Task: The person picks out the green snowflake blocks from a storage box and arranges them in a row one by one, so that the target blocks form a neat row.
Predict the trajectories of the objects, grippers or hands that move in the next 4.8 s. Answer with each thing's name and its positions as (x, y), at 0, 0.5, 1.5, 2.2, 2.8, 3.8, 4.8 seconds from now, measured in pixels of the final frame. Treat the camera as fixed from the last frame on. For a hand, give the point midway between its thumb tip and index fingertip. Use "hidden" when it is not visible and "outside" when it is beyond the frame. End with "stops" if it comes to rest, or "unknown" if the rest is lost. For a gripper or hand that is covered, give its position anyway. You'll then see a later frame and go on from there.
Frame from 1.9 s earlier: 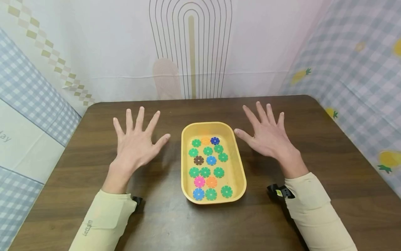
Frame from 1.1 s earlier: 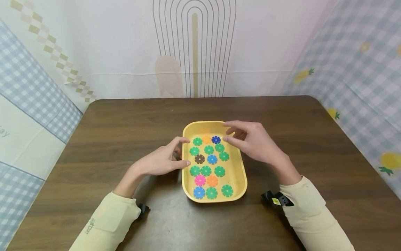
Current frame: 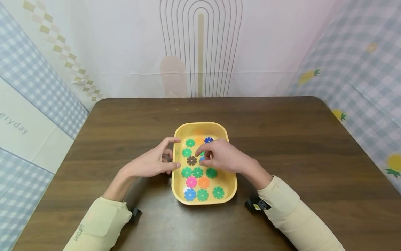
green snowflake block: (197, 172) (197, 172) (197, 171) (195, 165) (201, 153) (235, 132) (235, 134)
left hand: (182, 152) (182, 152) (181, 153) (181, 153) (181, 153) (178, 153) (174, 155)
right hand: (200, 161) (198, 170) (196, 173) (194, 168) (203, 155) (235, 131) (235, 134)

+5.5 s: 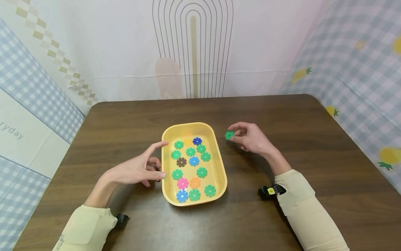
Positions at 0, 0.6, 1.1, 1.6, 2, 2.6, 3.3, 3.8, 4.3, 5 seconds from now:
green snowflake block: (229, 135) (227, 141) (226, 144) (224, 144) stops
right hand: (230, 134) (229, 139) (227, 143) (225, 143) (225, 143) (217, 141) (185, 166) (178, 170) (176, 173) (176, 174)

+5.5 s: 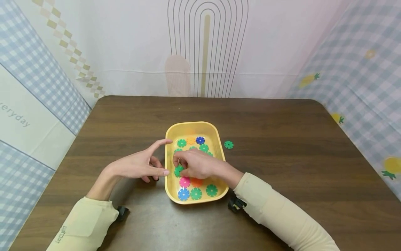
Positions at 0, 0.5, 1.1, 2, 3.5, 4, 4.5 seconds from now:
green snowflake block: (179, 171) (178, 167) (180, 163) (199, 144) (235, 133) (238, 136) (240, 141)
right hand: (180, 172) (179, 168) (180, 163) (200, 145) (237, 133) (240, 137) (241, 140)

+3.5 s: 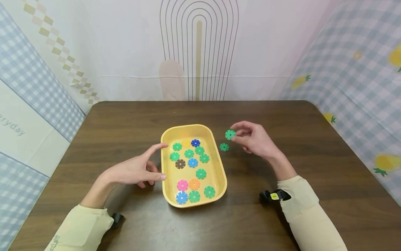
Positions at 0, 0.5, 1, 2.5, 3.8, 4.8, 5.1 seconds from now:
yellow plastic storage box: (193, 165) (193, 165) (193, 165) (193, 166) (193, 158) stops
green snowflake block: (230, 135) (233, 138) (235, 142) (236, 146) hidden (235, 147) (235, 147)
left hand: (169, 160) (169, 160) (169, 160) (169, 159) (169, 151) stops
right hand: (232, 134) (235, 139) (236, 142) (238, 146) (224, 144) (194, 183) (195, 187)

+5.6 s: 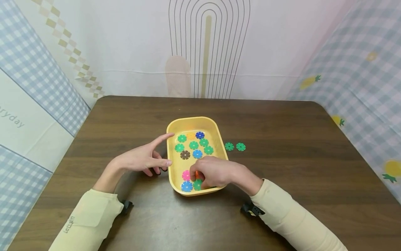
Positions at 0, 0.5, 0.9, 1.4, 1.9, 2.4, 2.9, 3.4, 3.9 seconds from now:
green snowflake block: (198, 185) (198, 184) (197, 183) (196, 178) (194, 172) (197, 159) (200, 156) (209, 152) (229, 140)
right hand: (199, 186) (199, 186) (196, 185) (193, 180) (193, 173) (197, 160) (201, 155) (209, 151) (230, 140)

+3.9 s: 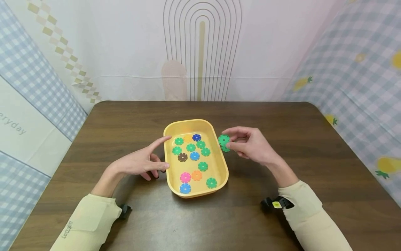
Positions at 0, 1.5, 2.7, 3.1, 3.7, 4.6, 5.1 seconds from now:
green snowflake block: (224, 140) (247, 143) (249, 147) stops
right hand: (226, 141) (248, 142) (251, 147) (251, 147) (235, 144) (212, 178) (214, 179)

